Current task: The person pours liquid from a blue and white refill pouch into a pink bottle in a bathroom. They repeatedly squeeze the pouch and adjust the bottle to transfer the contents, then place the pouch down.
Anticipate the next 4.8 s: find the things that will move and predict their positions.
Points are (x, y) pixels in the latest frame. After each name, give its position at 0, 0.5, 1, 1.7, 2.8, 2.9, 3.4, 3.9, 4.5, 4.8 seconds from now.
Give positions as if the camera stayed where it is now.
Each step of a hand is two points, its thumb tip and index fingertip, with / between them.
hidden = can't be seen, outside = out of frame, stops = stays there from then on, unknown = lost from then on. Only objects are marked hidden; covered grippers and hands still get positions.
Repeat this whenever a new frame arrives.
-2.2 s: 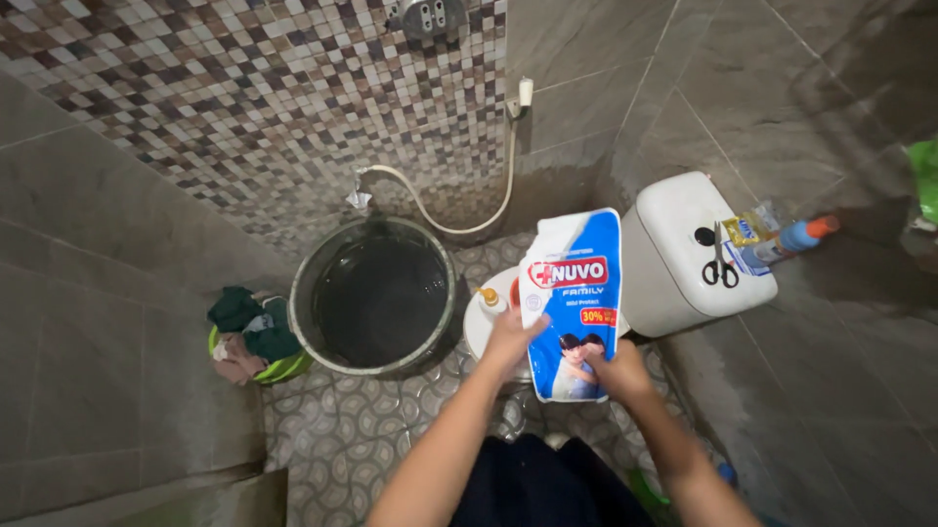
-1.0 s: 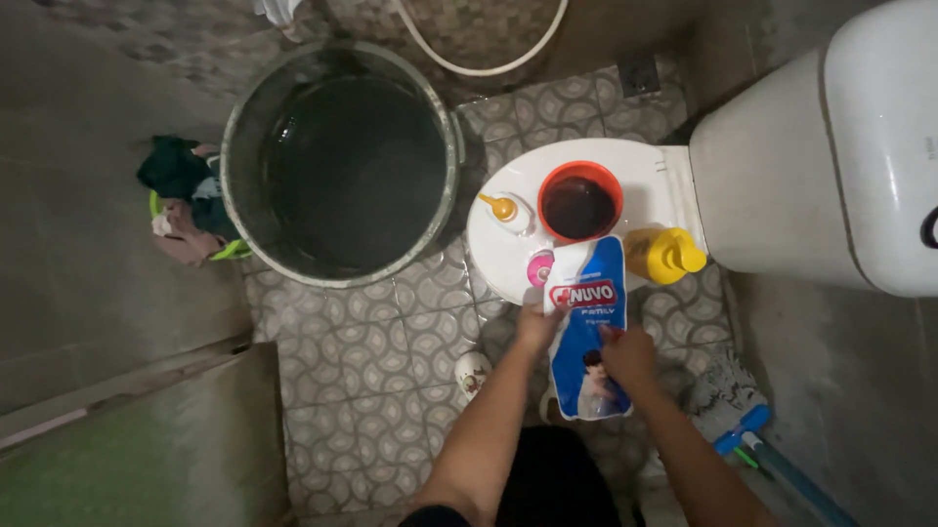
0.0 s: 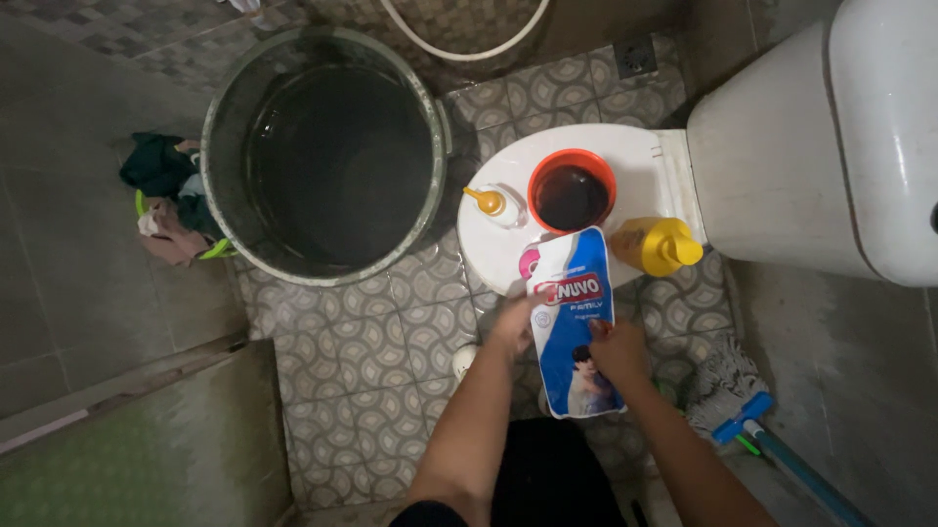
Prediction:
blue and white Nuvo refill pouch: (575, 324) (569, 325) (568, 323) (564, 335) (564, 336) (564, 333) (565, 333) (543, 338) (528, 335) (510, 310)
left hand: (555, 292)/(549, 293) (556, 288)/(548, 286) (545, 273)/(536, 280) (562, 285)/(554, 287) (545, 295)/(550, 303) (542, 288)/(541, 301) (542, 281)/(537, 291) (520, 307)/(526, 307) (538, 320)/(534, 308) (390, 270)/(460, 272)
right hand: (594, 323)/(601, 339) (586, 326)/(594, 344) (584, 323)/(593, 348) (579, 329)/(582, 350) (581, 335)/(587, 358) (581, 333)/(585, 354) (582, 331)/(586, 353) (571, 320)/(575, 313) (571, 266)/(594, 268) (565, 281)/(574, 286)

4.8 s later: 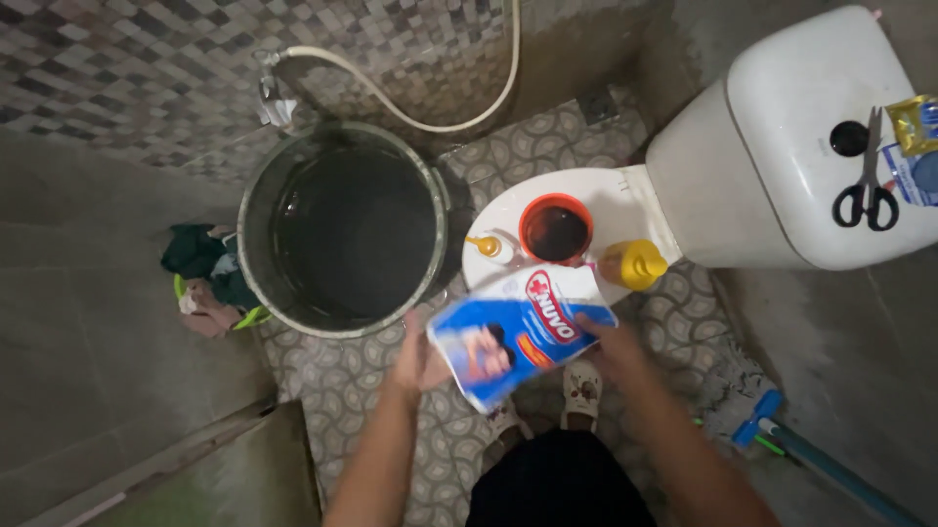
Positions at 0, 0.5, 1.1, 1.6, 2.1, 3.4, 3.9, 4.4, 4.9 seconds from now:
blue and white Nuvo refill pouch: (520, 334) (479, 309) (495, 314) (491, 319) (496, 312) (508, 315) (509, 314) (503, 330) (554, 257)
left hand: (417, 311)/(474, 307) (491, 324)/(485, 320) (495, 333)/(486, 323) (496, 337)/(485, 328) (504, 337)/(508, 351) (503, 337)/(502, 336) (505, 340)/(506, 343) (467, 328)/(454, 331) (507, 327)/(474, 308)
right hand: (564, 304)/(574, 308) (515, 355)/(520, 338) (514, 353)/(522, 331) (514, 333)/(518, 329) (515, 310)/(525, 324) (530, 310)/(537, 313) (533, 310)/(526, 318) (570, 320)/(579, 324) (561, 319)/(562, 300)

